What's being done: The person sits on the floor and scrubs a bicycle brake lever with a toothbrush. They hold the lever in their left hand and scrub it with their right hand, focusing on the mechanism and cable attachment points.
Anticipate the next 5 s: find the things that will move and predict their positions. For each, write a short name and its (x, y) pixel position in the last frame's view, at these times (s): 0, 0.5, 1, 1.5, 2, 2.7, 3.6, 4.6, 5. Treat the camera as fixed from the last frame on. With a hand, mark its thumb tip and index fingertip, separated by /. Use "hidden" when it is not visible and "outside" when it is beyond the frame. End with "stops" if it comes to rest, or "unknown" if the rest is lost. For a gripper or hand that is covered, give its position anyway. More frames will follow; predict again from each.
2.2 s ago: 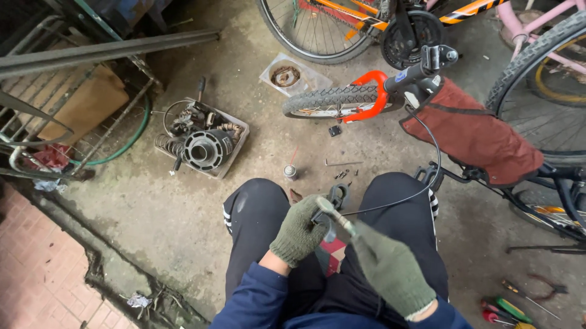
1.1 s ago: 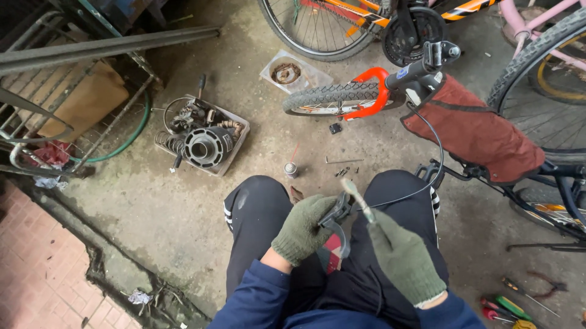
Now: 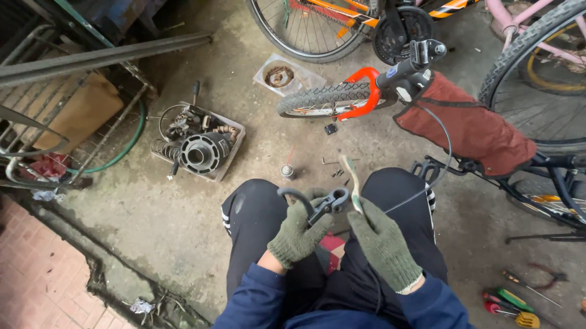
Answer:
black bicycle brake lever: (318, 209) (290, 185) (291, 183) (299, 185) (302, 190) (298, 188) (297, 182) (299, 190) (298, 192)
white and green toothbrush: (355, 194) (345, 202) (333, 212) (321, 212) (317, 209) (319, 215) (321, 205) (331, 206) (330, 215)
black brake cable: (449, 160) (434, 164) (430, 164) (439, 164) (438, 165) (437, 165) (438, 162) (434, 168) (433, 168)
left hand: (327, 222)/(331, 204) (302, 190)/(304, 169) (300, 190)/(305, 169) (294, 183)/(310, 176) (297, 187)/(306, 178) (291, 187)/(300, 178) (295, 185)/(303, 173) (309, 196)/(308, 187) (310, 202)/(304, 184)
right hand: (353, 219)/(351, 199) (346, 224)/(341, 210) (337, 237)/(339, 214) (323, 236)/(320, 218) (323, 232)/(317, 219) (324, 247)/(318, 230) (328, 234)/(320, 219) (341, 237)/(335, 221) (337, 236)/(322, 227)

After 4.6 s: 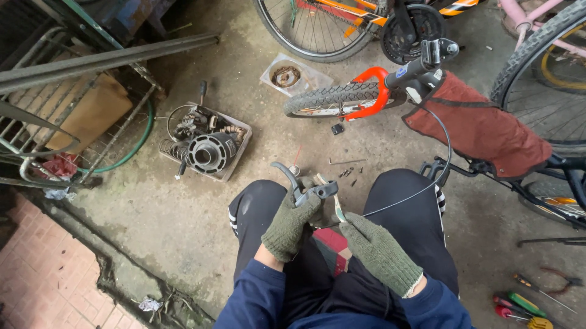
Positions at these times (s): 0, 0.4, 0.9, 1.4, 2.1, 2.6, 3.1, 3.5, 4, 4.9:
white and green toothbrush: (338, 208) (337, 218) (334, 226) (346, 217) (356, 218) (351, 216) (342, 216) (341, 213) (334, 215) (329, 219)
left hand: (315, 199)/(314, 190) (317, 205)/(311, 187) (307, 197)/(299, 173) (311, 195)/(305, 173) (316, 193)/(312, 175) (312, 192)/(312, 174) (309, 189)/(315, 177) (312, 192)/(316, 174) (315, 191)/(322, 181) (290, 177)/(312, 169)
right hand: (348, 240)/(342, 224) (344, 239)/(329, 230) (344, 255)/(338, 237) (361, 233)/(360, 211) (364, 236)/(365, 216) (360, 235)/(359, 219) (353, 232)/(348, 226) (351, 228)/(348, 222) (342, 232)/(343, 233) (339, 243)/(335, 243)

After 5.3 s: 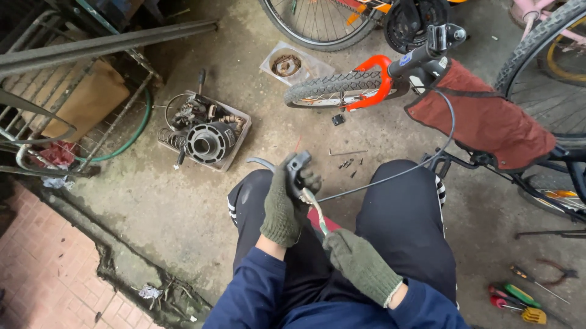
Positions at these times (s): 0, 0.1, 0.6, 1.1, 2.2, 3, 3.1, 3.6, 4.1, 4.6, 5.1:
black bicycle brake lever: (292, 171) (299, 173) (296, 174) (295, 176) (309, 172) (314, 174) (311, 176) (327, 186) (331, 187) (333, 193) (333, 196)
white and green toothbrush: (321, 220) (324, 218) (320, 219) (319, 222) (327, 213) (327, 213) (325, 219) (342, 208) (348, 217) (362, 216) (360, 216)
black brake cable: (439, 153) (445, 152) (443, 152) (441, 153) (448, 150) (452, 154) (448, 152) (457, 158) stops
left hand: (281, 166)/(297, 153) (290, 167)/(301, 154) (285, 167)/(299, 153) (285, 169)/(306, 165) (299, 174)/(314, 158) (309, 177)/(319, 159) (302, 178)/(314, 161) (332, 202)/(319, 164) (334, 204)/(317, 166) (336, 207)/(322, 167) (334, 210)/(325, 169)
right hand: (332, 239)/(324, 250) (333, 236)/(324, 248) (329, 240)/(323, 250) (330, 240)/(330, 238) (337, 234)/(324, 242) (335, 230)/(322, 239) (334, 237)/(323, 249) (355, 232)/(346, 238) (360, 233)/(362, 229) (373, 235)/(371, 228) (372, 234)/(370, 228)

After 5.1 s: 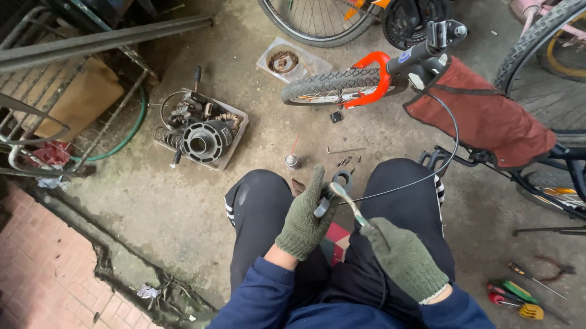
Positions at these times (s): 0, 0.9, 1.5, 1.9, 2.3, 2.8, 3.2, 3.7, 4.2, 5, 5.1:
black bicycle brake lever: (330, 195) (327, 196) (323, 197) (324, 199) (322, 192) (324, 189) (325, 189) (327, 193) (330, 192) (307, 178) (310, 181)
white and green toothbrush: (358, 215) (362, 203) (356, 211) (362, 214) (365, 210) (348, 219) (343, 222) (353, 214) (368, 200) (349, 194) (357, 189)
black brake cable: (452, 155) (454, 154) (453, 154) (450, 154) (454, 153) (456, 154) (456, 152) (452, 153) (455, 154) (437, 124) (444, 130)
left hand: (331, 209)/(322, 168) (334, 202)/(325, 169) (332, 206)/(329, 179) (332, 205)/(332, 180) (330, 203)/(325, 176) (329, 203)/(326, 176) (330, 208)/(325, 173) (334, 203)/(322, 168) (334, 201)/(327, 176) (311, 181)/(319, 166) (317, 179)/(313, 162)
right hand: (369, 233)/(367, 226) (370, 225)/(369, 221) (366, 230)/(366, 223) (375, 233)/(375, 226) (372, 233)/(373, 225) (362, 237)/(363, 230) (355, 240)/(358, 234) (366, 235)/(366, 227) (377, 223)/(377, 218) (356, 195)/(359, 185) (364, 192)/(366, 181)

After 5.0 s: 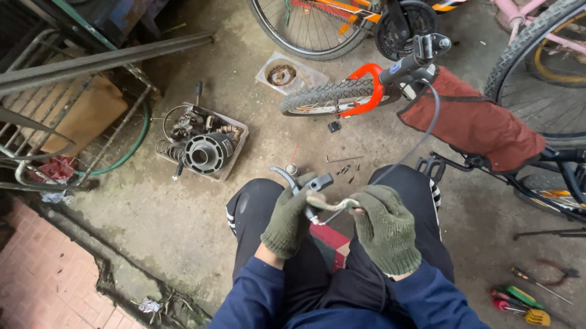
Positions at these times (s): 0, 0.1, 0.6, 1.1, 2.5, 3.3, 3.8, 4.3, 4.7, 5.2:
black bicycle brake lever: (304, 189) (307, 192) (303, 185) (315, 198) (320, 200) (319, 207) (322, 207) (325, 205) (323, 201) (320, 199)
white and green toothbrush: (344, 204) (351, 199) (354, 213) (385, 176) (437, 172) (354, 220) (344, 230) (313, 248) (315, 249) (327, 231)
black brake cable: (428, 134) (435, 140) (440, 172) (462, 158) (480, 141) (472, 127) (476, 127) (473, 127) stops
left hand: (308, 192)/(315, 177) (313, 190)/(309, 173) (300, 182)/(293, 165) (317, 201)/(312, 174) (335, 216)/(329, 192) (331, 218)/(326, 191) (335, 219)/(333, 196) (337, 218)/(335, 192) (334, 215)/(329, 189) (335, 212)/(329, 188)
right hand: (352, 205)/(353, 195) (359, 202)/(361, 191) (362, 224)/(365, 218) (389, 190)/(392, 189) (425, 193)/(424, 183) (356, 252)/(350, 250) (351, 251)/(345, 255) (324, 267)/(318, 270) (329, 266)/(322, 275) (338, 253)/(337, 249)

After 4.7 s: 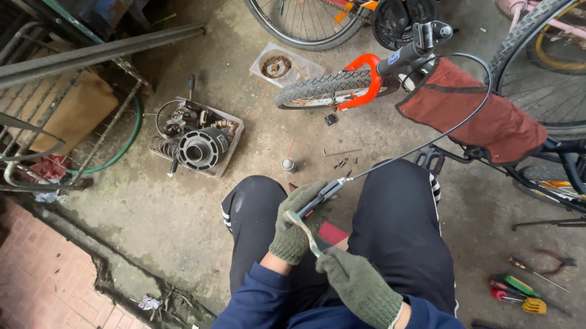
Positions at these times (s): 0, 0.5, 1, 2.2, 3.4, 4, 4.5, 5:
black bicycle brake lever: (320, 196) (316, 194) (315, 196) (306, 187) (316, 202) (304, 204) (295, 194) (298, 194)
white and green toothbrush: (313, 245) (325, 226) (345, 215) (345, 210) (337, 205) (338, 209) (344, 209) (328, 230)
black brake cable: (474, 112) (472, 116) (473, 116) (469, 113) (451, 116) (437, 114) (421, 112) (424, 113)
left hand: (331, 210)/(326, 184) (332, 207)/(326, 182) (329, 207)/(323, 184) (316, 200)/(318, 186) (311, 189)/(327, 203) (299, 181)/(309, 204) (282, 181)/(294, 186) (286, 182)/(301, 181)
right hand: (328, 262)/(320, 270) (337, 249)/(335, 244) (354, 233)/(357, 228) (352, 232)/(349, 228) (350, 216)/(348, 208) (346, 216)/(352, 208) (351, 217)/(357, 207) (339, 243)/(340, 237)

